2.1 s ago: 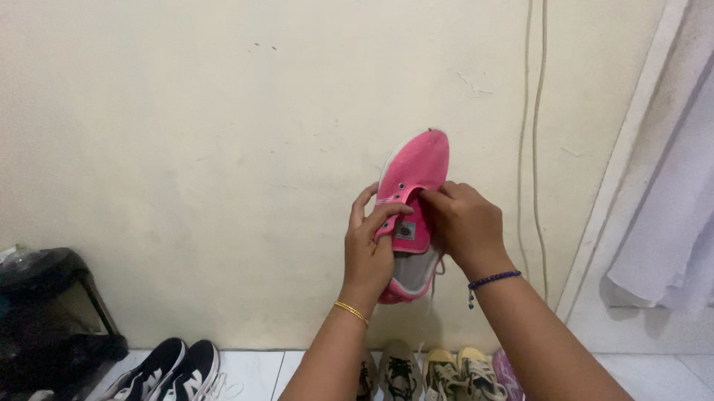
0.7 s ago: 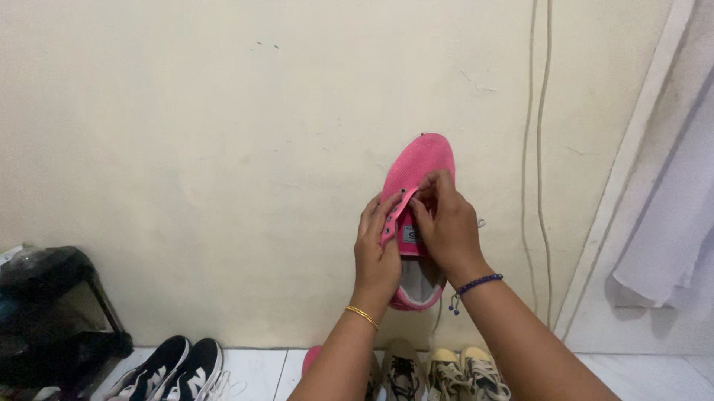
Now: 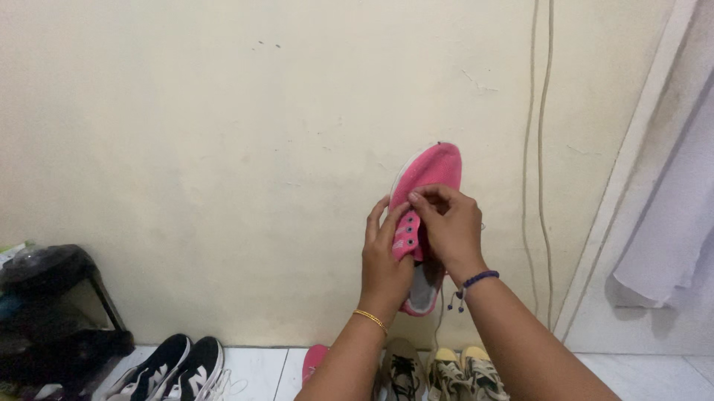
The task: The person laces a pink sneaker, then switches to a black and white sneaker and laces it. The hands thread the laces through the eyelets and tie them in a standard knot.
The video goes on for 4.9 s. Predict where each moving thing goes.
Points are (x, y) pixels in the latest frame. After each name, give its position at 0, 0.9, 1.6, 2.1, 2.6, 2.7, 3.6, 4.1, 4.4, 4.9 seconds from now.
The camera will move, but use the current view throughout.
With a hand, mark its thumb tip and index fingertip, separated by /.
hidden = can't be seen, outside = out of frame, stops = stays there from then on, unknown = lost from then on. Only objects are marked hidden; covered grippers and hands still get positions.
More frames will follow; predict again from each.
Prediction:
pink sneaker: (422, 221) (398, 220) (440, 212) (415, 228) (436, 185) (439, 172) (404, 158) (390, 175) (378, 179) (318, 191)
white shoelace: (440, 306) (368, 225) (376, 199) (375, 210) (398, 211) (400, 207) (436, 141) (427, 145) (428, 163) (388, 199)
left hand: (402, 247)/(406, 202) (391, 218)/(379, 196) (268, 212)/(294, 223) (391, 228)/(374, 207) (338, 222)/(356, 294) (323, 209)/(370, 280) (394, 159)/(381, 148) (379, 169)/(370, 162) (369, 175)/(357, 168) (309, 187)/(291, 182)
right hand: (412, 196)/(415, 195) (416, 202)/(440, 185) (454, 200)/(460, 195) (428, 213)/(434, 206) (450, 176)/(464, 164) (453, 163)/(467, 152) (425, 151)/(432, 146) (450, 144)/(441, 149) (447, 172)/(443, 159) (506, 278)/(508, 276)

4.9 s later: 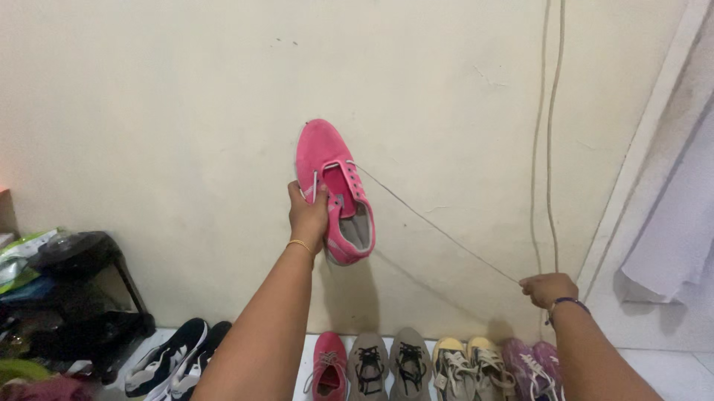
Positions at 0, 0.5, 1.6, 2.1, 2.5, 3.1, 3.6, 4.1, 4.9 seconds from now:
pink sneaker: (334, 192) (389, 232) (414, 231) (414, 234) (415, 234) (418, 233) (415, 237) (440, 242) (444, 236)
white shoelace: (402, 202) (425, 230) (394, 210) (393, 208) (394, 207) (398, 205) (402, 207) (416, 221) (423, 221)
left hand: (326, 187)/(308, 182) (379, 216)/(368, 211) (392, 214)/(382, 199) (390, 210)/(385, 198) (389, 209)/(387, 197) (398, 210)/(387, 191) (393, 209)/(394, 208) (348, 205)/(349, 202) (394, 238)/(397, 227)
right hand: (520, 284)/(521, 282) (413, 210)/(412, 206) (419, 218)/(419, 205) (415, 219)/(417, 212) (414, 217)/(414, 205) (414, 213)/(415, 204) (415, 208)/(422, 195) (461, 196)/(455, 197) (466, 189)/(461, 188)

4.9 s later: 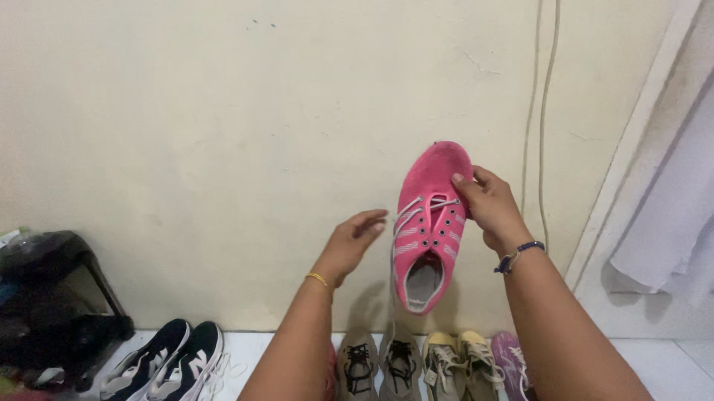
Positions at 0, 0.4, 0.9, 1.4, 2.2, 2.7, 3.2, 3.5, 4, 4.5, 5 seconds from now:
pink sneaker: (433, 225) (434, 231) (494, 207) (425, 231) (402, 232) (392, 233) (389, 235) (380, 239) (373, 233) (368, 229) (344, 231)
white shoelace: (411, 209) (407, 220) (430, 211) (413, 214) (403, 204) (399, 206) (396, 201) (391, 205) (381, 204) (364, 207) (377, 198)
left hand: (381, 228)/(384, 216) (390, 243)/(392, 244) (295, 260)/(290, 269) (404, 219)/(400, 224) (394, 210)/(393, 205) (390, 207)/(386, 205) (398, 220)/(393, 221) (392, 222)/(387, 219) (358, 192)/(365, 203) (338, 190)/(351, 196) (318, 194)/(328, 197)
right hand: (455, 175)/(450, 174) (455, 178)/(450, 178) (528, 183)/(543, 181) (451, 190)/(453, 187) (416, 190)/(431, 184) (403, 219)/(416, 203) (416, 203)/(406, 205) (402, 210)/(395, 211) (443, 181)/(432, 184) (468, 178)/(464, 192) (507, 164)/(487, 167)

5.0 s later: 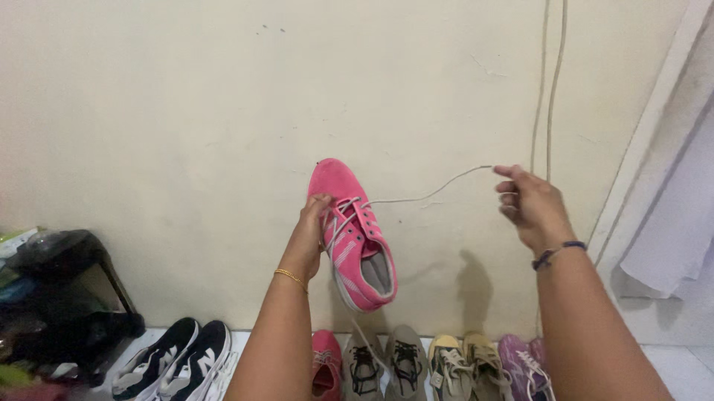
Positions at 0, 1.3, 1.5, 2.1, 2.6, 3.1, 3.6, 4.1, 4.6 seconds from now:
pink sneaker: (351, 234) (347, 243) (355, 247) (396, 259) (400, 264) (393, 255) (396, 253) (407, 238) (408, 239)
white shoelace: (385, 202) (398, 202) (411, 207) (388, 222) (378, 236) (383, 228) (383, 231) (397, 208) (400, 207)
left hand: (326, 197)/(336, 201) (350, 230)/(330, 210) (344, 227)/(340, 212) (373, 240)/(387, 218) (378, 245)/(394, 219) (367, 236)/(380, 211) (371, 229)/(381, 209) (389, 225)/(388, 210) (397, 219)/(397, 215)
right hand: (515, 168)/(495, 172) (510, 191)/(499, 179) (523, 171)/(513, 165) (398, 213)/(398, 210) (386, 241)/(377, 231) (389, 240)/(386, 232) (381, 238)/(384, 230) (399, 222)/(400, 216) (404, 223)/(405, 220)

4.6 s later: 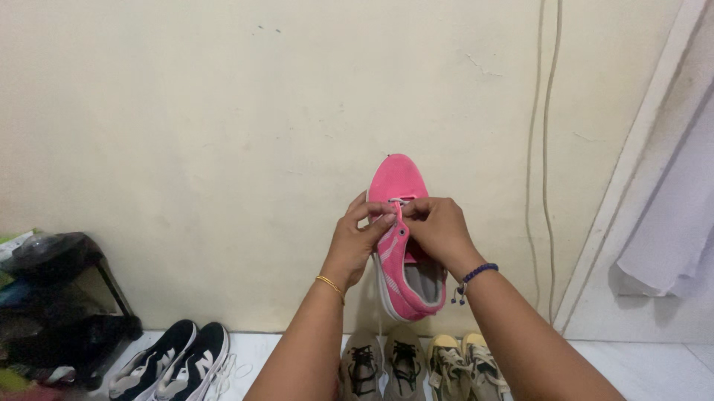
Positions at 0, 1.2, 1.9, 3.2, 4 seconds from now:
pink sneaker: (405, 236) (448, 215) (404, 220) (413, 212) (390, 233)
white shoelace: (396, 204) (422, 208) (395, 205) (373, 191) (388, 200)
left hand: (393, 216)/(393, 212) (268, 224)/(268, 223) (385, 222)/(378, 206) (211, 173)/(235, 184) (390, 213)/(392, 205)
right hand: (400, 220)/(401, 217) (473, 178)/(468, 177) (412, 199)/(433, 175) (443, 189)/(441, 185) (411, 204)/(410, 201)

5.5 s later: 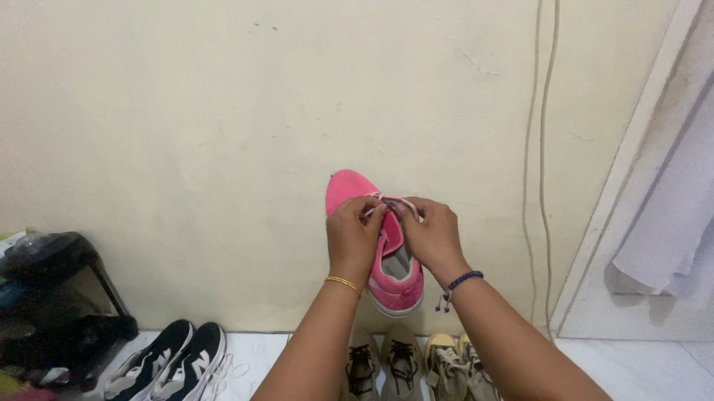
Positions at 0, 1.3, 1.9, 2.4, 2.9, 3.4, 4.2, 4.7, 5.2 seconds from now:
pink sneaker: (379, 237) (390, 224) (374, 208) (384, 209) (362, 202) (374, 204) (400, 209) (400, 211) (406, 209)
white shoelace: (380, 199) (392, 198) (370, 187) (386, 186) (404, 177) (412, 197) (405, 185) (404, 186) (408, 190)
left hand: (384, 207)/(378, 205) (401, 214)/(392, 186) (374, 221)/(336, 174) (383, 221)/(353, 167) (362, 212)/(325, 160) (358, 208)/(351, 194) (389, 208)/(381, 200) (383, 201)/(380, 197) (382, 196)/(383, 197)
right hand: (401, 206)/(395, 202) (411, 196)/(411, 194) (399, 205)/(391, 192) (403, 212)/(400, 206) (560, 126)/(556, 123) (507, 140)/(503, 129) (394, 209)/(397, 205) (396, 210)/(398, 203) (444, 170)/(447, 167)

